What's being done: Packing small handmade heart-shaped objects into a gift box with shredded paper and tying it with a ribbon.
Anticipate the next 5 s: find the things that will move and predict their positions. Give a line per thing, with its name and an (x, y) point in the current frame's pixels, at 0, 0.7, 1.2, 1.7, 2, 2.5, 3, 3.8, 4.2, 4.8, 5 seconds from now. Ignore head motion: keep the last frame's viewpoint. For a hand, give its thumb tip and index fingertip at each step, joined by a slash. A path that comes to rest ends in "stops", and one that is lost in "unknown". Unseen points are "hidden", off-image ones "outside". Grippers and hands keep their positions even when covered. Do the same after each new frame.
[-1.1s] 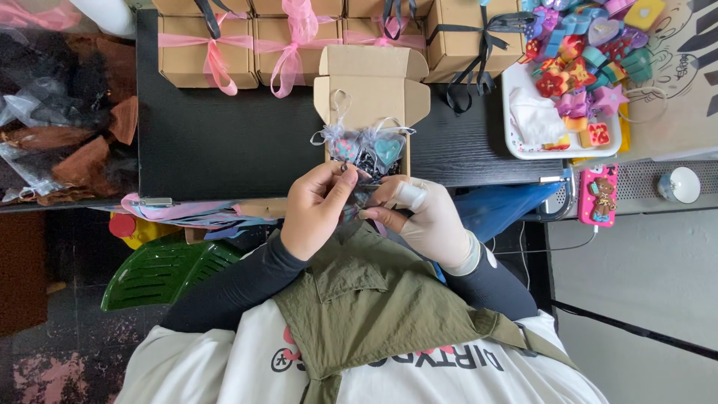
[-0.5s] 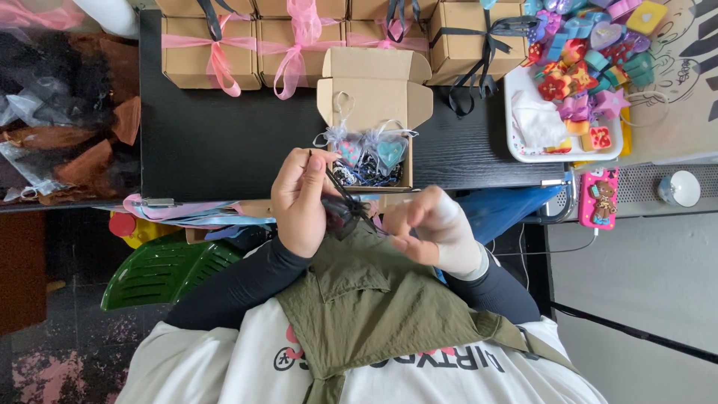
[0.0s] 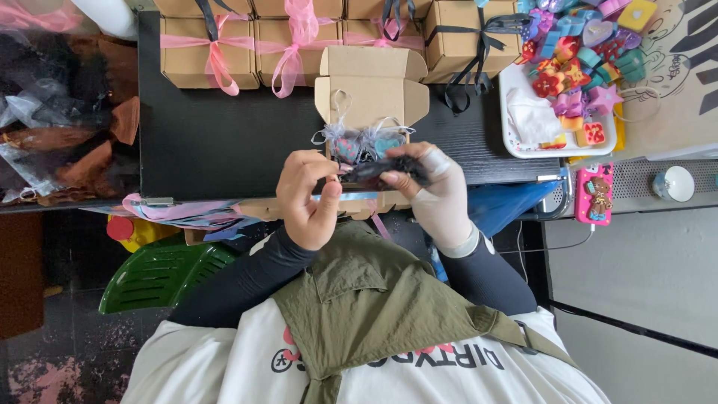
black organza pouch with red heart: (379, 172) (358, 164) (367, 167) (365, 164) (369, 169) (375, 168) (370, 158) (371, 152) (370, 154) (367, 152) (365, 156)
left hand: (340, 178)/(337, 170) (333, 147)/(322, 138) (342, 161)/(336, 160) (345, 175)/(341, 165) (357, 210)/(318, 110) (367, 191)/(318, 106) (362, 188)/(332, 115) (363, 185)/(327, 111) (363, 186)/(330, 113) (356, 179)/(331, 122) (349, 180)/(320, 118)
right hand: (382, 178)/(390, 157) (362, 161)/(367, 140) (363, 165)/(375, 134) (361, 192)/(358, 144) (365, 203)/(359, 147) (366, 191)/(367, 148) (401, 177)/(414, 159) (421, 152)/(442, 110) (410, 162)/(436, 126) (414, 171)/(414, 112) (408, 195)/(416, 121)

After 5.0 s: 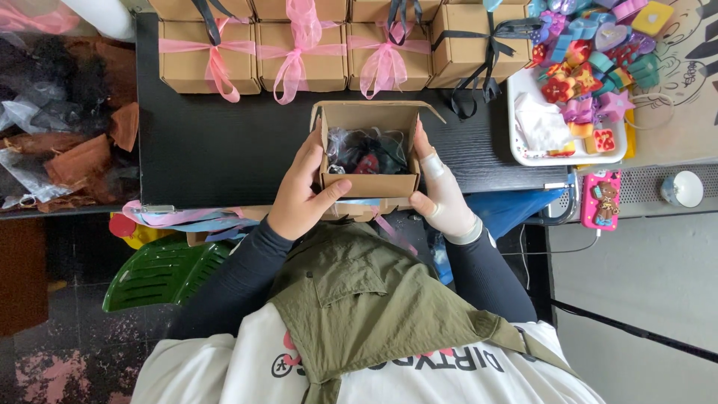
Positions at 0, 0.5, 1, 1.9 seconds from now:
brown cardboard gift box: (370, 151) (366, 169) (373, 184) (365, 173)
left hand: (351, 183)/(322, 120) (340, 175)/(331, 138) (356, 208)/(336, 169) (343, 194)/(341, 189)
right hand: (410, 198)/(418, 124) (391, 205)/(410, 143) (405, 204)/(419, 155) (397, 198)/(403, 192)

